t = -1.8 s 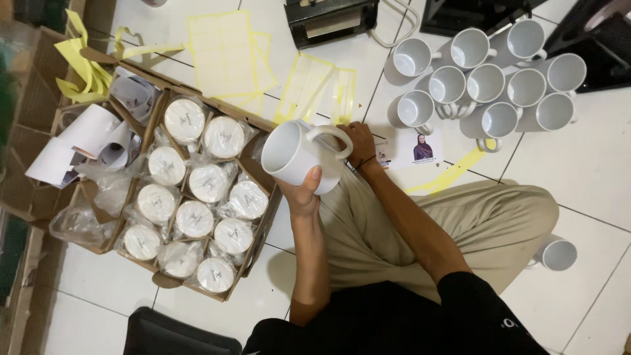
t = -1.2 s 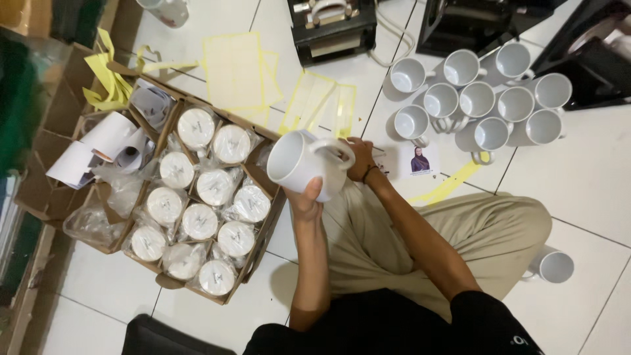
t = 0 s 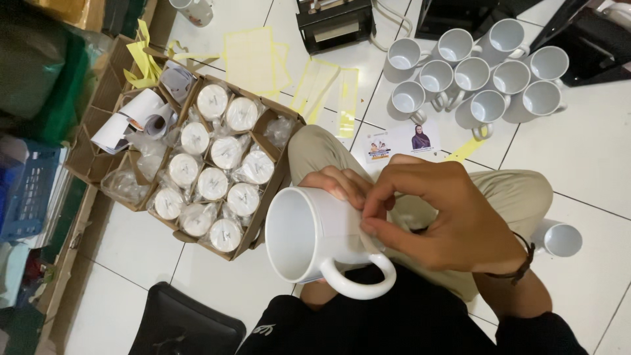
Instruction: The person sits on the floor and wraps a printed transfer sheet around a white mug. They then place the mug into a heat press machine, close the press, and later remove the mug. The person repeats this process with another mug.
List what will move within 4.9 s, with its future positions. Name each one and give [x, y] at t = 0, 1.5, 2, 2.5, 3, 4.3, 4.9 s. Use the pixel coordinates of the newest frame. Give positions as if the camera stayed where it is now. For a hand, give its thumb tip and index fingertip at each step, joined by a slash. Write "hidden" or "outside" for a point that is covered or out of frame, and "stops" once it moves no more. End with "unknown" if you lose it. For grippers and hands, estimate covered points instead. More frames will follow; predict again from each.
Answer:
white ceramic mug: [315, 235] [433, 230] [474, 211] [456, 184] [452, 142] [450, 123] [450, 123]
left hand: [324, 297]/[340, 204] [477, 243]/[485, 209] [491, 243]/[499, 187] [470, 213]/[477, 163] [430, 177]/[420, 152] [403, 169]/[398, 145] [230, 184]/[223, 178]
right hand: [361, 229]/[370, 228] [486, 270]/[495, 202] [495, 225]/[509, 240] [479, 193]/[487, 204] [467, 153]/[466, 168] [463, 141]/[486, 136] [255, 187]/[243, 185]

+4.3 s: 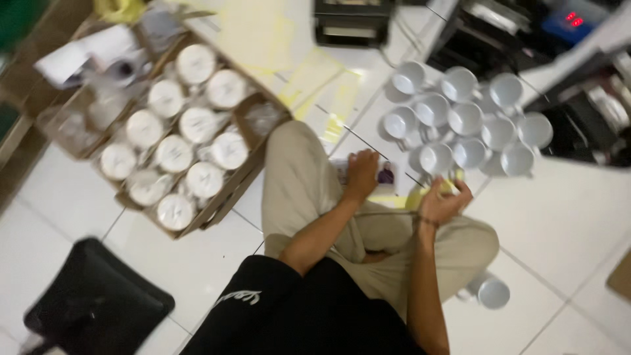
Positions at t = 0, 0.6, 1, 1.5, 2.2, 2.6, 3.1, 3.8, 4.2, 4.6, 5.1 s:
white ceramic mug: [230, 151] [230, 151] [230, 151] [230, 151] [241, 182] [259, 191] [335, 154] [398, 224] [429, 225] [415, 209] [415, 216]
clear plastic bag: [222, 156] [222, 156] [235, 148] [249, 140] [247, 178] [258, 197] [214, 138] [237, 147] stops
printed transfer sheet: [375, 175] [375, 175] [375, 175] [375, 175] [375, 175] [375, 175] [375, 175] [375, 175] [370, 170] [375, 160] [375, 164]
left hand: [377, 187]/[379, 162] [195, 157]/[188, 149] [195, 171]/[196, 162] [199, 169]/[198, 163] [243, 197]/[235, 170] [239, 183]/[253, 197] [201, 151]/[210, 141] [338, 171]/[335, 164] [361, 192]/[370, 163] [367, 177]/[379, 153] [379, 170]/[383, 162]
right hand: [441, 179]/[463, 182] [222, 167]/[210, 161] [227, 164]/[223, 150] [255, 129]/[257, 129] [262, 177]/[262, 173] [266, 185]/[269, 175] [352, 171]/[356, 175] [411, 242]/[412, 246] [440, 244]/[440, 249] [425, 227]/[427, 230] [421, 234]/[421, 240]

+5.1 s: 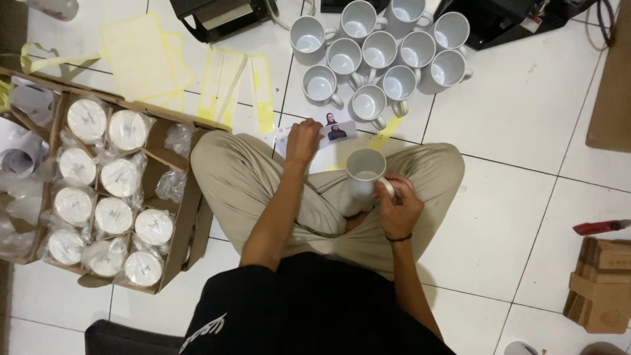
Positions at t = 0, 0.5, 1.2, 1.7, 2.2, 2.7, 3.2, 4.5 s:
printed transfer sheet: [319, 136] [318, 131] [319, 132] [319, 132] [317, 132] [314, 134] [313, 133] [329, 159]
left hand: [325, 140]/[325, 131] [321, 131]/[322, 113] [320, 131]/[319, 126] [318, 134]/[319, 121] [336, 143]/[324, 123] [345, 155]/[322, 126] [343, 150]/[324, 114] [340, 153]/[343, 148]
right hand: [378, 187]/[381, 192] [377, 187]/[380, 192] [378, 191]/[381, 195] [375, 191]/[378, 196] [370, 191]/[375, 195] [369, 192]/[373, 194] [366, 192]/[372, 195] [376, 189]/[384, 193]

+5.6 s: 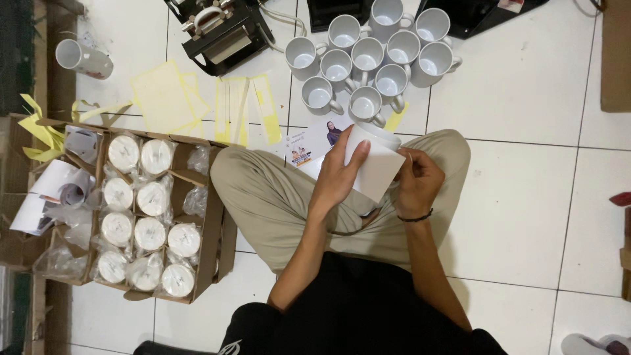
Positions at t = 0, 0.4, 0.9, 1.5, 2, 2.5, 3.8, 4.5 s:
white ceramic mug: [373, 158] [375, 160] [360, 161] [342, 171] [341, 171] [343, 170] [332, 163] [337, 145]
printed transfer sheet: [373, 168] [375, 167] [355, 165] [337, 177] [334, 175] [337, 175] [327, 171] [333, 152]
left hand: [369, 149]/[361, 129] [369, 142]/[366, 133] [380, 174]/[369, 160] [351, 189]/[347, 154] [350, 184]/[344, 159] [352, 186]/[346, 156] [335, 168]/[337, 152] [342, 149]/[343, 129]
right hand: [405, 156]/[400, 162] [405, 157]/[400, 168] [393, 166]/[400, 166] [345, 197]/[369, 160] [336, 203]/[365, 165] [349, 200]/[368, 166] [337, 188]/[351, 157] [345, 166]/[356, 135]

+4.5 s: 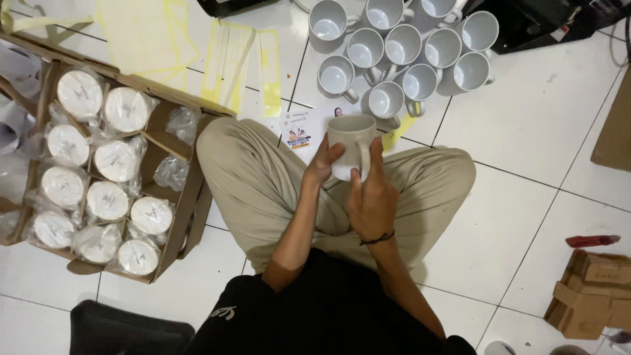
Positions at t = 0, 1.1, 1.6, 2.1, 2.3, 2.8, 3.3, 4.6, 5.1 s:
white ceramic mug: [351, 147] [356, 142] [356, 145] [361, 144] [362, 145] [363, 140] [379, 143] [357, 154] [356, 152]
printed transfer sheet: [345, 154] [349, 149] [350, 152] [355, 151] [355, 152] [358, 145] [373, 148] [350, 161] [349, 158]
left hand: [356, 153]/[357, 126] [353, 139]/[358, 118] [353, 135]/[353, 118] [360, 141]/[357, 119] [363, 143]/[360, 123] [384, 150]/[370, 128] [385, 164]/[384, 136] [356, 162]/[368, 132] [358, 162]/[365, 134]
right hand: [358, 176]/[379, 145] [359, 170]/[379, 141] [358, 174]/[377, 146] [364, 175]/[385, 145] [367, 176]/[386, 146] [361, 183]/[389, 146] [363, 173]/[413, 150] [362, 188]/[383, 164] [362, 184]/[381, 162]

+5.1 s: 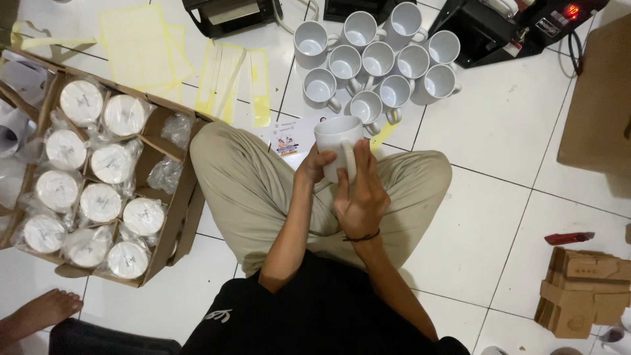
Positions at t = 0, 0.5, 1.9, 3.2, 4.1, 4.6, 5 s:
white ceramic mug: [339, 148] [344, 150] [349, 153] [359, 136] [334, 147] [210, 91] [218, 68]
printed transfer sheet: [333, 154] [338, 157] [344, 160] [354, 139] [330, 152] [213, 100] [220, 81]
left hand: [342, 159]/[348, 135] [349, 164]/[354, 140] [353, 169]/[360, 146] [378, 153]/[371, 134] [353, 172]/[338, 146] [241, 100]/[216, 89] [242, 80]/[217, 63]
right hand: [344, 173]/[360, 150] [349, 176]/[366, 151] [361, 185]/[375, 158] [354, 172]/[379, 147] [342, 180]/[357, 153] [261, 131]/[263, 126] [242, 123]/[246, 103]

